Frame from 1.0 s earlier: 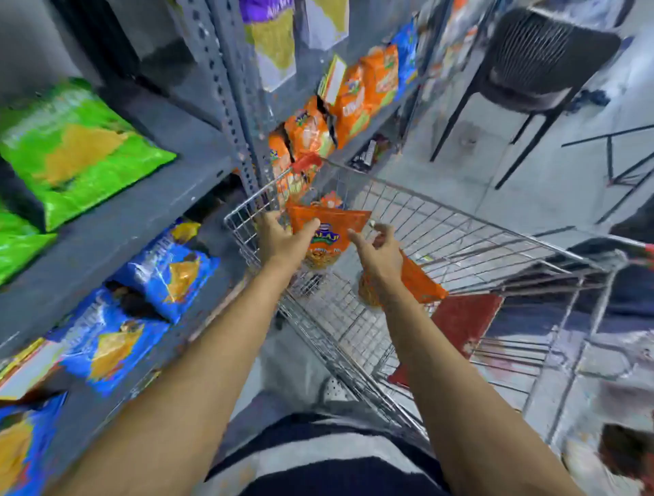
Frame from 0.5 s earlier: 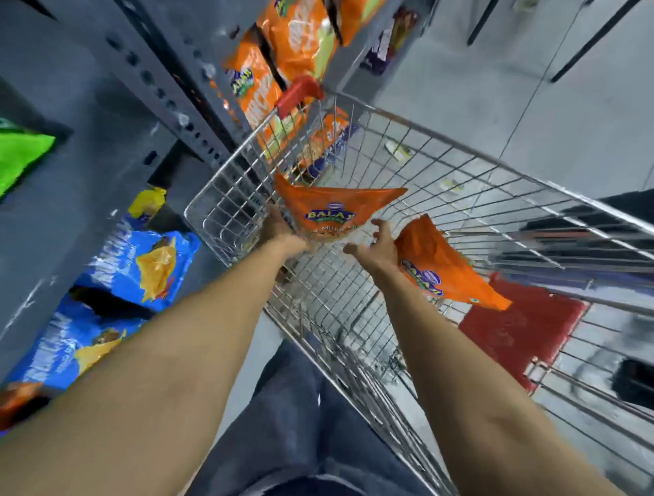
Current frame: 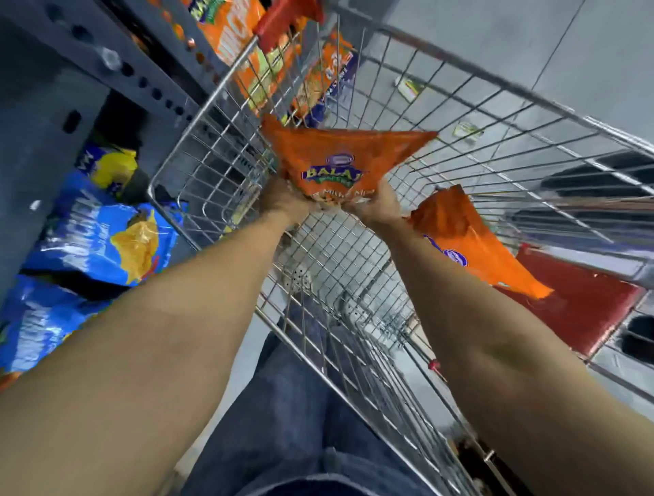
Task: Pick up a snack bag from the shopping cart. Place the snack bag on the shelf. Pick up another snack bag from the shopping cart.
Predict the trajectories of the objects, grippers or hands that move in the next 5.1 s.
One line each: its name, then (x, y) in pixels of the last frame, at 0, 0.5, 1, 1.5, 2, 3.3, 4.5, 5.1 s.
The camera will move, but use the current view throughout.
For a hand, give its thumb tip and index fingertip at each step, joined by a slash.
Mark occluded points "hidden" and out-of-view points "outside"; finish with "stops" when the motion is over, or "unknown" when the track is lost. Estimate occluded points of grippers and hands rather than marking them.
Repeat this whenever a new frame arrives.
orange Balaji Tikha Mitha Mix bag: (335, 168) (327, 113) hidden hidden hidden hidden hidden hidden
orange Balaji Tikha Mitha Mix bag: (470, 245) (470, 245) (470, 245) (470, 245) (470, 245) (470, 245) (464, 222) (354, 123)
left hand: (324, 202)/(300, 179) (299, 217)/(257, 160) unknown
right hand: (339, 204)/(355, 179) (329, 216)/(348, 167) unknown

